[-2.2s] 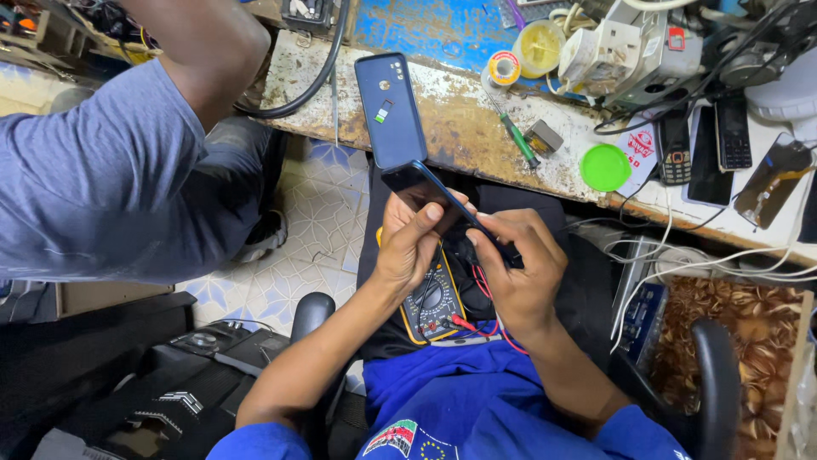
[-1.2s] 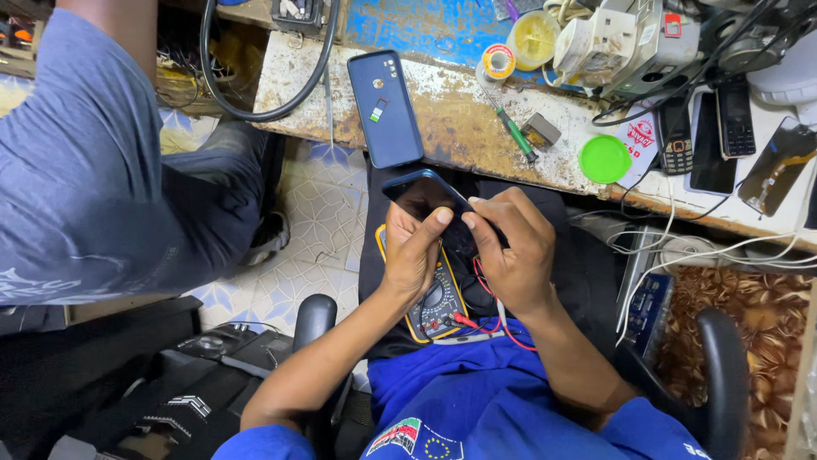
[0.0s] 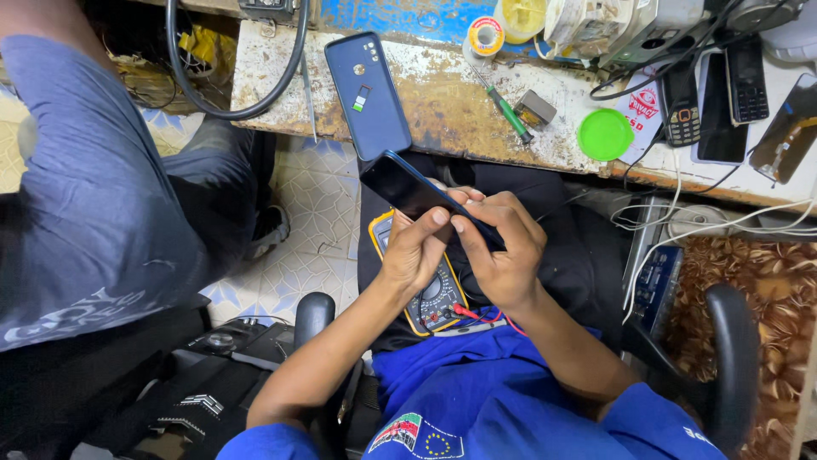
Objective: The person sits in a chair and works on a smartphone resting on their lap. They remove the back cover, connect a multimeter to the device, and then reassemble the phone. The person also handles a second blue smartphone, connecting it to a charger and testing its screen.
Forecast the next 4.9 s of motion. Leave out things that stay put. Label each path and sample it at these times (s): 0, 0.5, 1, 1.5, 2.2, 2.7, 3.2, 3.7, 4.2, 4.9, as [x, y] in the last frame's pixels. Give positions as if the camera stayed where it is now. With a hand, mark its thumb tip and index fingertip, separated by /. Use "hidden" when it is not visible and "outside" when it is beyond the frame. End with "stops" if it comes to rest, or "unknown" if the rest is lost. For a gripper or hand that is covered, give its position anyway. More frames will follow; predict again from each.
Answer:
black-screen smartphone: [429, 201] [423, 200] [419, 196] [414, 194] [404, 186] [417, 195] [416, 204] [423, 201] [425, 200] [424, 210]
left hand: [451, 213]/[457, 197] [447, 213]/[448, 194] [446, 208]/[446, 190] [433, 199]/[439, 184] [416, 187]/[420, 169] [442, 206]/[447, 188] [445, 217]/[443, 204] [454, 210]/[458, 186] [457, 207]/[460, 182] [462, 220]/[462, 199]
right hand: [455, 215]/[464, 204] [453, 216]/[459, 203] [451, 211]/[457, 198] [446, 217]/[445, 193] [455, 212]/[456, 199] [450, 212]/[456, 197] [454, 220]/[457, 208] [460, 207]/[458, 195] [459, 207]/[461, 195] [464, 220]/[460, 212]

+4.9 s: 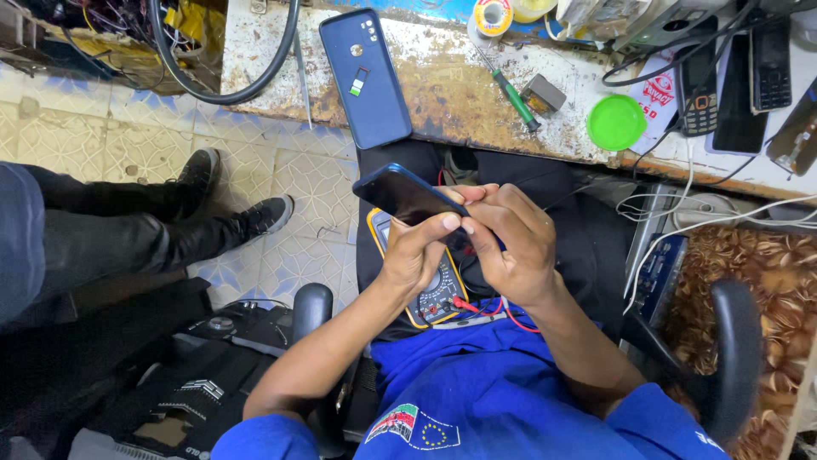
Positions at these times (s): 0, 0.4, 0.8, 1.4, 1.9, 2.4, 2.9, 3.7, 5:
black-screen smartphone: [423, 207] [426, 197] [421, 199] [425, 186] [443, 195] [465, 212] [464, 205] [413, 182] [447, 160]
left hand: [463, 218]/[463, 195] [452, 205]/[456, 177] [455, 211]/[452, 182] [434, 180]/[428, 171] [467, 192]/[447, 177] [494, 211]/[475, 195] [481, 201]/[469, 184] [432, 161]/[413, 163] [477, 194]/[418, 126]
right hand: [465, 219]/[461, 210] [459, 210]/[463, 195] [460, 210]/[460, 201] [470, 209]/[453, 200] [482, 192]/[478, 180] [502, 168]/[495, 145] [495, 169]/[490, 153] [454, 237]/[439, 211] [471, 239]/[469, 183]

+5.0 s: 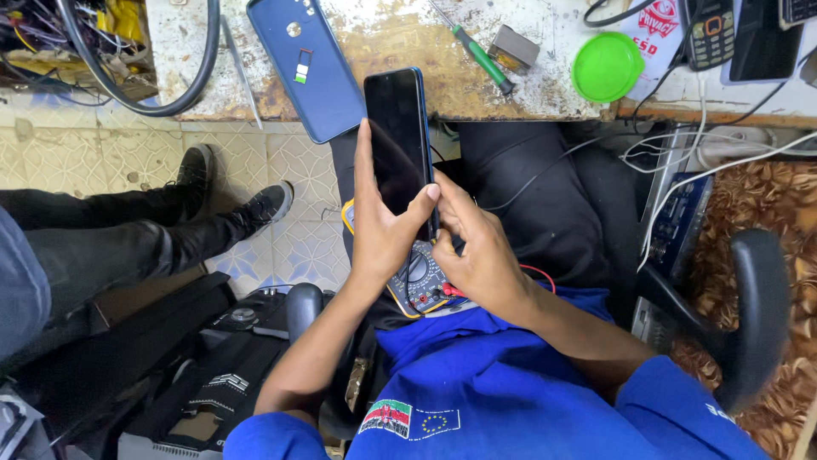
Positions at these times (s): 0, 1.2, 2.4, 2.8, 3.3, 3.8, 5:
black-screen smartphone: [400, 151] [412, 155] [455, 174] [471, 197] [474, 227] [478, 262] [490, 209]
left hand: [436, 187]/[361, 117] [438, 203]/[378, 116] [443, 242]/[427, 137] [443, 263]/[456, 164] [439, 286]/[459, 192] [438, 322]/[483, 236] [468, 249]/[426, 151]
right hand: [441, 232]/[429, 173] [444, 243]/[440, 175] [509, 162]/[497, 130] [523, 191]/[513, 164] [520, 202]/[497, 160] [526, 226]/[501, 209] [535, 248]/[524, 186]

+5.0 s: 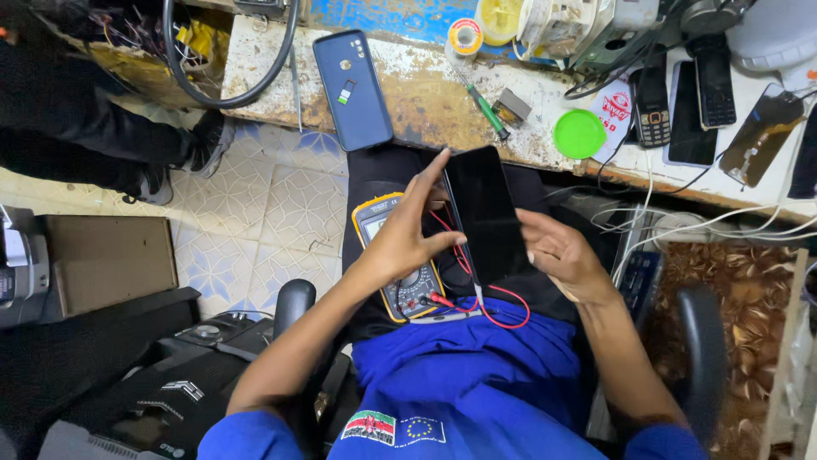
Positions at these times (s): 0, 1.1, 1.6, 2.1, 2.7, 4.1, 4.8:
black-screen smartphone: [485, 215] [458, 227] [456, 246] [463, 268] [427, 266] [449, 331] [449, 331]
phone back cover with gray inside: hidden hidden hidden hidden [473, 276] [528, 237] [500, 256]
left hand: [465, 239]/[444, 151] [479, 254]/[437, 182] [480, 286]/[438, 205] [483, 291]/[454, 222] [434, 283]/[445, 252] [459, 319]/[466, 284] [466, 280]/[475, 251]
right hand: [517, 260]/[512, 209] [481, 257]/[478, 233] [474, 269]/[472, 222] [488, 271]/[483, 214] [483, 261]/[486, 214] [553, 226]/[577, 187] [518, 249]/[551, 197]

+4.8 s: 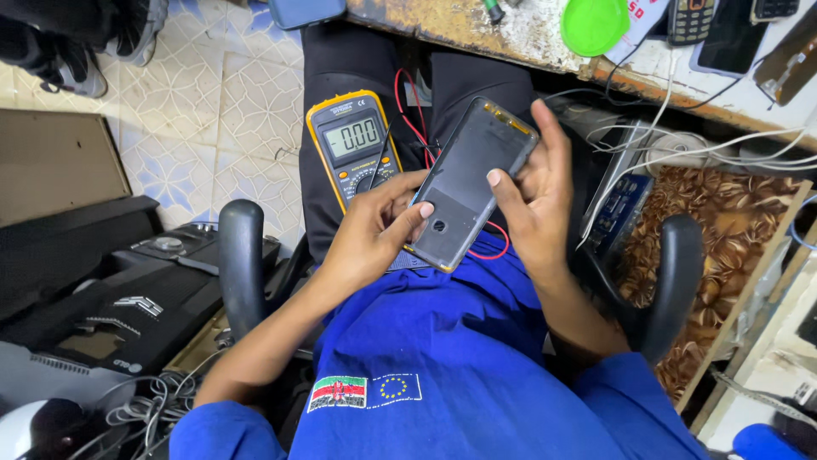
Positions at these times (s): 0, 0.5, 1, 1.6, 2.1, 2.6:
phone back cover with gray inside: [471, 183] [463, 212] [455, 221] [449, 223] stops
left hand: [427, 210]/[441, 175] [433, 213]/[446, 184] [432, 216]/[447, 191] [426, 215]/[442, 187] [432, 217]/[447, 193] [432, 217]/[447, 192]
right hand: [494, 174]/[543, 108] [462, 187]/[468, 179] [447, 187]/[460, 195] [436, 191]/[440, 189] stops

